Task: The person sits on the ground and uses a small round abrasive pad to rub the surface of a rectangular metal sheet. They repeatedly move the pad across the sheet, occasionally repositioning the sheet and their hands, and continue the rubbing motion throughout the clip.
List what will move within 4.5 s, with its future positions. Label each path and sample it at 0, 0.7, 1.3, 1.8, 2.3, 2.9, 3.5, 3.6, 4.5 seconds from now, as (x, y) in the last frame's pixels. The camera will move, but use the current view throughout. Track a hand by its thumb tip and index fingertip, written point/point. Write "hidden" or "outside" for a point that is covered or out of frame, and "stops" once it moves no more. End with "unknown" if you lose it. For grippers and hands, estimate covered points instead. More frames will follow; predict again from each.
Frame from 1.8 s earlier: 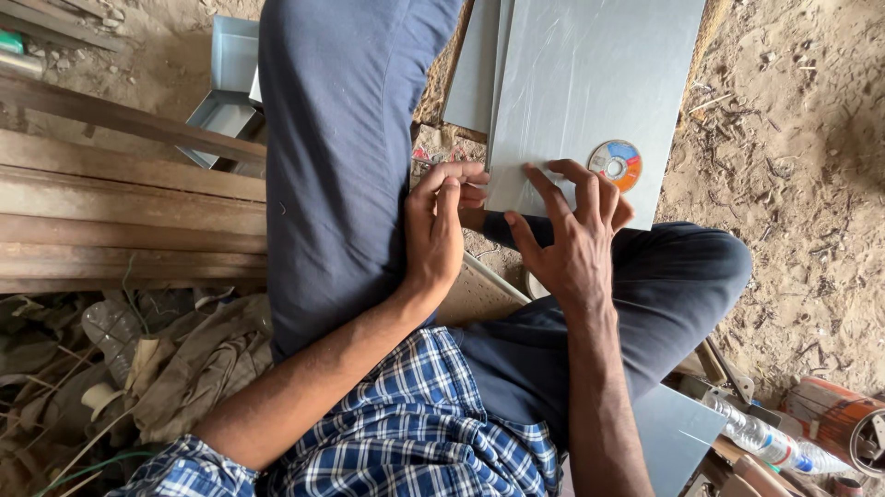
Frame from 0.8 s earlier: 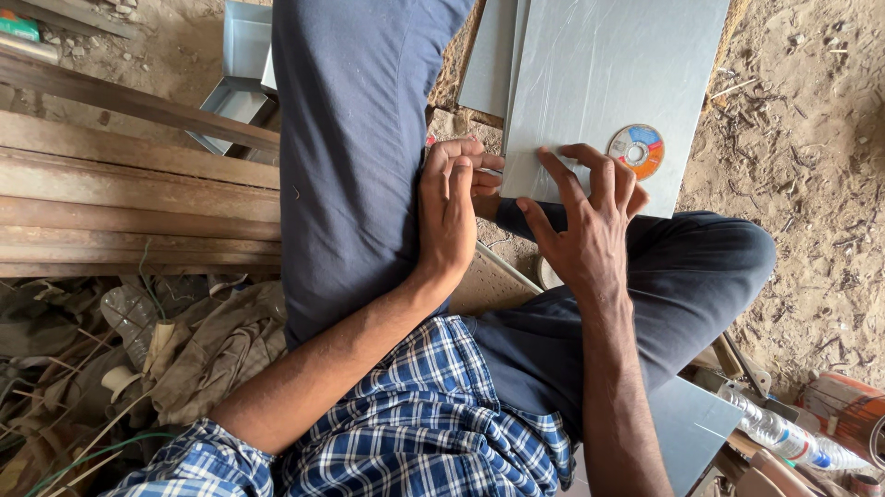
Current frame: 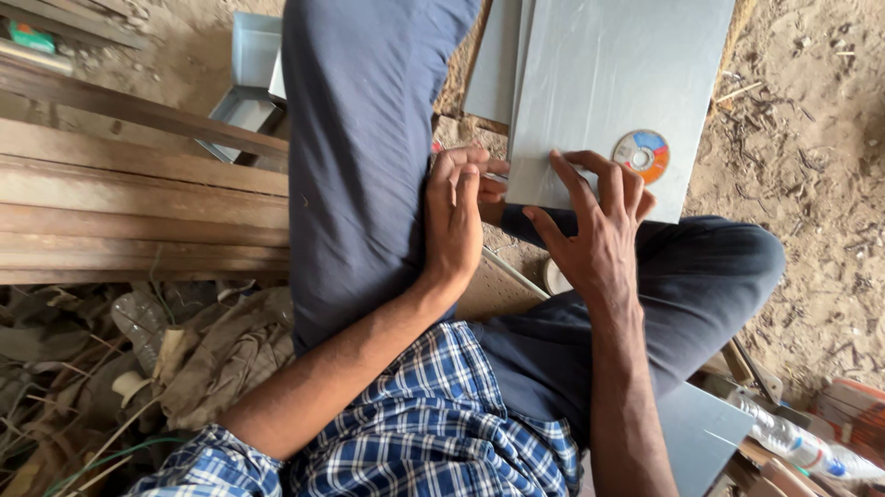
right hand: (524, 218)/(556, 156) (529, 217)/(575, 151) (514, 221)/(566, 156) (512, 214)/(549, 163) (516, 223)/(563, 156) (519, 216)/(556, 165) (520, 225)/(547, 170) (527, 220)/(547, 172) (523, 218)/(550, 162)

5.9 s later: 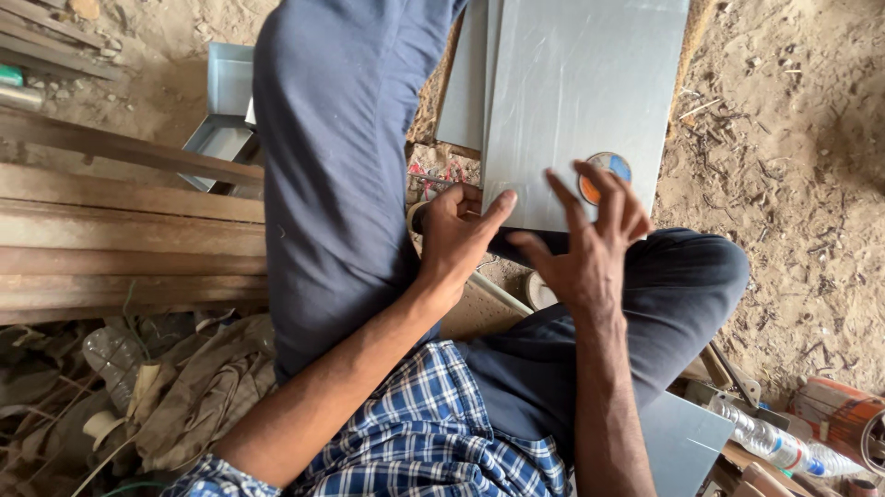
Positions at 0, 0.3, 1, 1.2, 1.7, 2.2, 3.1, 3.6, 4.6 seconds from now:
round orange and blue abrasive disc: (604, 179) (604, 179) (575, 195) (560, 183) (549, 175) (561, 335) (592, 344) (572, 219) (541, 325)
scratched rectangular metal sheet: (584, 99) (583, 101) (583, 105) (582, 108) (582, 97) (593, 130) (597, 187) (590, 127) (606, 112)
small square metal piece: (506, 204) (505, 205) (506, 201) (506, 199) (502, 196) (512, 229) (513, 266) (507, 227) hidden
left hand: (509, 197)/(494, 212) (508, 197)/(490, 214) (509, 199)/(477, 236) (509, 201)/(473, 234) (507, 198)/(477, 229) (511, 209)/(486, 243) (511, 239)/(503, 255) (511, 221)/(506, 242) (512, 220)/(498, 250)
right hand: (519, 238)/(553, 180) (612, 192)/(656, 161) (559, 186)/(576, 186) (551, 168)/(564, 181) (537, 169)/(558, 176) (550, 313)/(560, 317) (578, 316)/(573, 314) (563, 203)/(561, 220) (511, 320)/(516, 326)

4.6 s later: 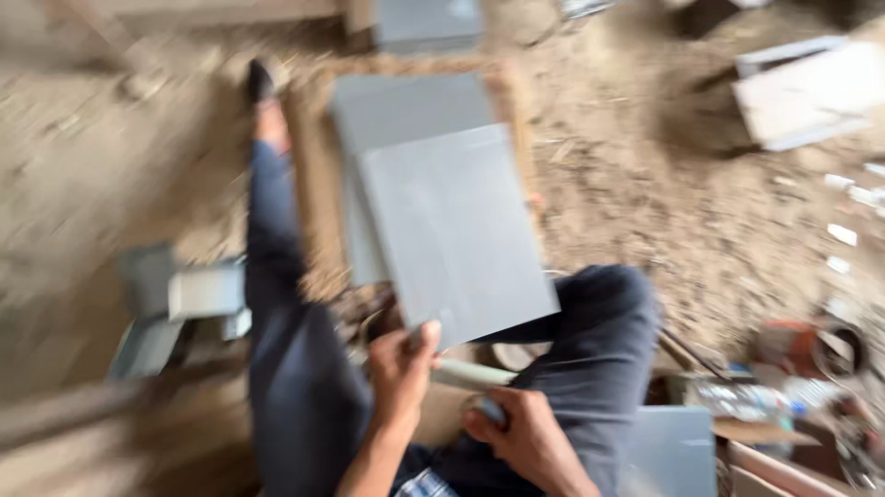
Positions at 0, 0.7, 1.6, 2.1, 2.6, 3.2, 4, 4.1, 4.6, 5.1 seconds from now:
round orange and blue abrasive disc: (488, 411) (447, 389) (447, 391) hidden hidden hidden hidden hidden hidden hidden
scratched rectangular metal sheet: (459, 232) (479, 229) stops
left hand: (433, 325)/(433, 353) (372, 329)/(401, 330) (412, 332)/(423, 331) (444, 357)/(442, 349) (427, 340)/(435, 332) (426, 339)/(423, 327) (429, 344)/(425, 318) (425, 343)/(420, 319) (421, 333)/(428, 327) (419, 321)/(427, 321)
right hand: (465, 414)/(473, 416) (430, 397)/(436, 387) (440, 395)/(439, 385) (457, 356)/(453, 356) (463, 344)/(457, 338) (457, 364)/(452, 331) (456, 366)/(442, 336) (457, 365)/(442, 335) (451, 362)/(437, 343) (443, 372)/(444, 337)

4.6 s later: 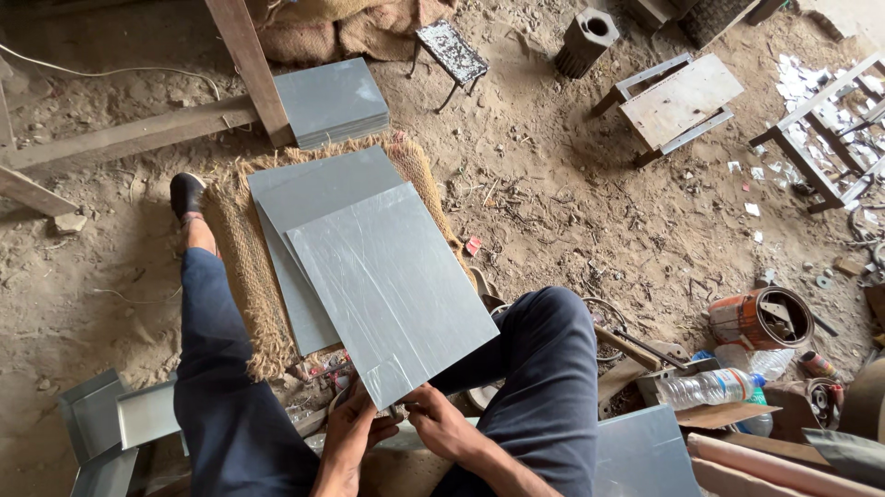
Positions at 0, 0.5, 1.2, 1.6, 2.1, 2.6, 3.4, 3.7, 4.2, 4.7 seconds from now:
round orange and blue abrasive disc: hidden hidden hidden (402, 410) (425, 403) (411, 407) (388, 415) hidden hidden hidden
left hand: (376, 393)/(385, 385) (367, 384)/(380, 380) (330, 395)/(344, 385) (331, 378)/(343, 372) (322, 380)/(337, 365) (296, 385)/(315, 368) (292, 392)/(316, 370) (288, 394)/(309, 373) (289, 391)/(308, 375) (317, 382)/(330, 375)
right hand: (412, 414)/(396, 398) (400, 428)/(397, 392) (396, 440)/(403, 408) (428, 426)/(405, 412) (422, 410)/(430, 400) (363, 423)/(363, 411) (391, 422)/(399, 417) (365, 422)/(354, 416) (372, 420)/(351, 417) (378, 418)/(354, 422)

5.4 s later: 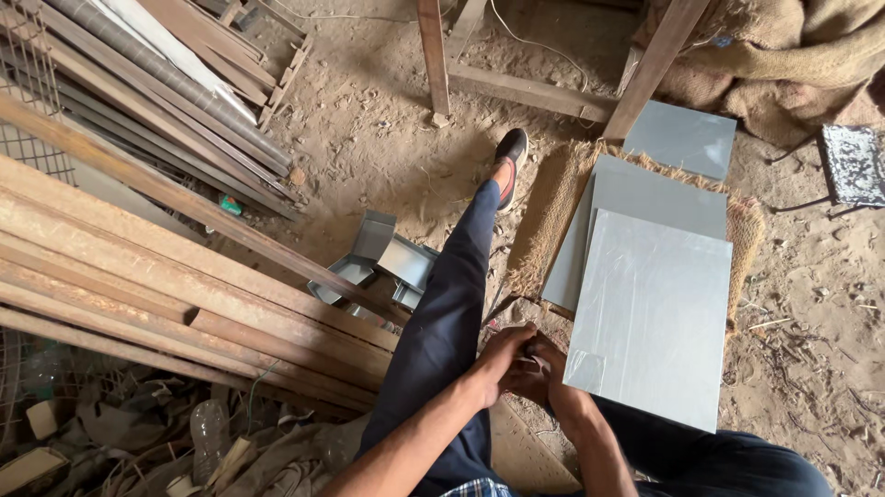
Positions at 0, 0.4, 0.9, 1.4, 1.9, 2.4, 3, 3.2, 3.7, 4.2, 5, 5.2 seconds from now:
round orange and blue abrasive disc: hidden hidden hidden (533, 324) (538, 321) (552, 329) (526, 339) (518, 342) (500, 349) (568, 429) (548, 278) (551, 280)
scratched rectangular metal sheet: (650, 315) (650, 315) (650, 315) (650, 315) (650, 315) (650, 315) (650, 315) (650, 315) (639, 291) (612, 280) (600, 266) (593, 266)
small square metal piece: (585, 370) (585, 370) (585, 370) (585, 370) (585, 370) (585, 370) (585, 370) (585, 370) (574, 350) (531, 319) (517, 293) (514, 293)
left hand: (531, 327)/(533, 339) (548, 340)/(534, 335) (537, 331)/(523, 332) (521, 322)/(527, 328) (525, 314)/(535, 314) (521, 322)/(518, 301) (508, 325)/(514, 316) (525, 356)/(547, 331) (578, 350)/(576, 356) (540, 315)/(538, 319) (515, 288)/(504, 278) (515, 289)/(503, 280)
right hand: (541, 347)/(521, 354) (552, 343)/(534, 343) (526, 360)/(540, 330) (546, 326)/(543, 333) (555, 323)/(542, 328) (562, 329)/(556, 328) (517, 350)/(515, 344) (516, 355)/(517, 349) (524, 360)/(521, 357) (570, 431)/(561, 426) (544, 284)/(552, 283) (548, 285)/(558, 286)

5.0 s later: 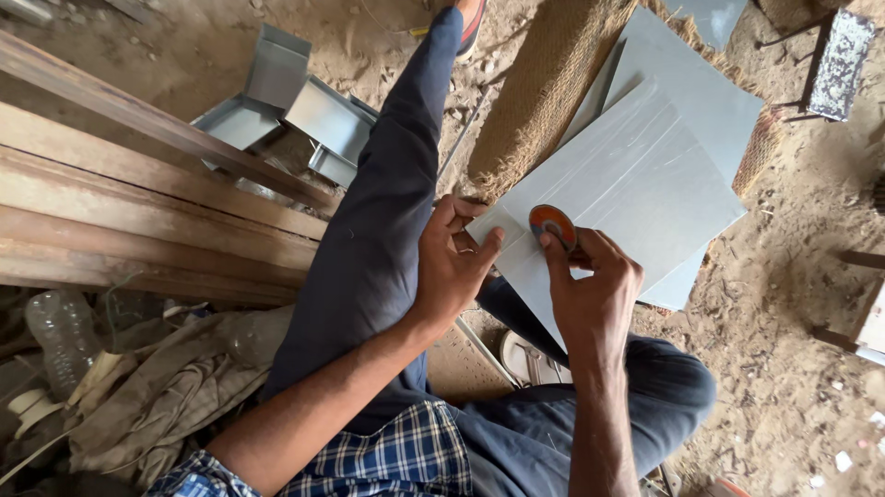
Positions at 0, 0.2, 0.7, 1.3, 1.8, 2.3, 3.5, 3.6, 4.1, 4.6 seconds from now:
round orange and blue abrasive disc: (552, 228) (552, 228) (578, 238) (577, 245) (573, 244) (573, 249) (575, 244) (572, 245) (563, 246) (551, 246)
scratched rectangular metal sheet: (608, 207) (601, 207) (610, 213) (615, 222) stops
small square metal piece: (495, 229) (493, 231) (500, 230) (497, 229) (499, 230) (499, 235) (438, 225) (438, 228) hidden hidden
left hand: (500, 232)/(485, 213) (501, 234)/(486, 219) (510, 239)/(498, 218) (511, 245)/(500, 209) (510, 243)/(499, 213) (508, 246)/(497, 216) (452, 245)/(462, 211) (459, 247)/(465, 214) (461, 243)/(464, 231) (460, 240)/(464, 230)
right hand: (545, 236)/(554, 234) (547, 237)/(559, 238) (566, 244)/(575, 254) (567, 252)/(577, 257) (569, 252)/(577, 260) (565, 254)/(576, 260) (565, 250)/(577, 255) (565, 256)/(591, 234) (572, 257)/(593, 223) (559, 259)/(576, 223)

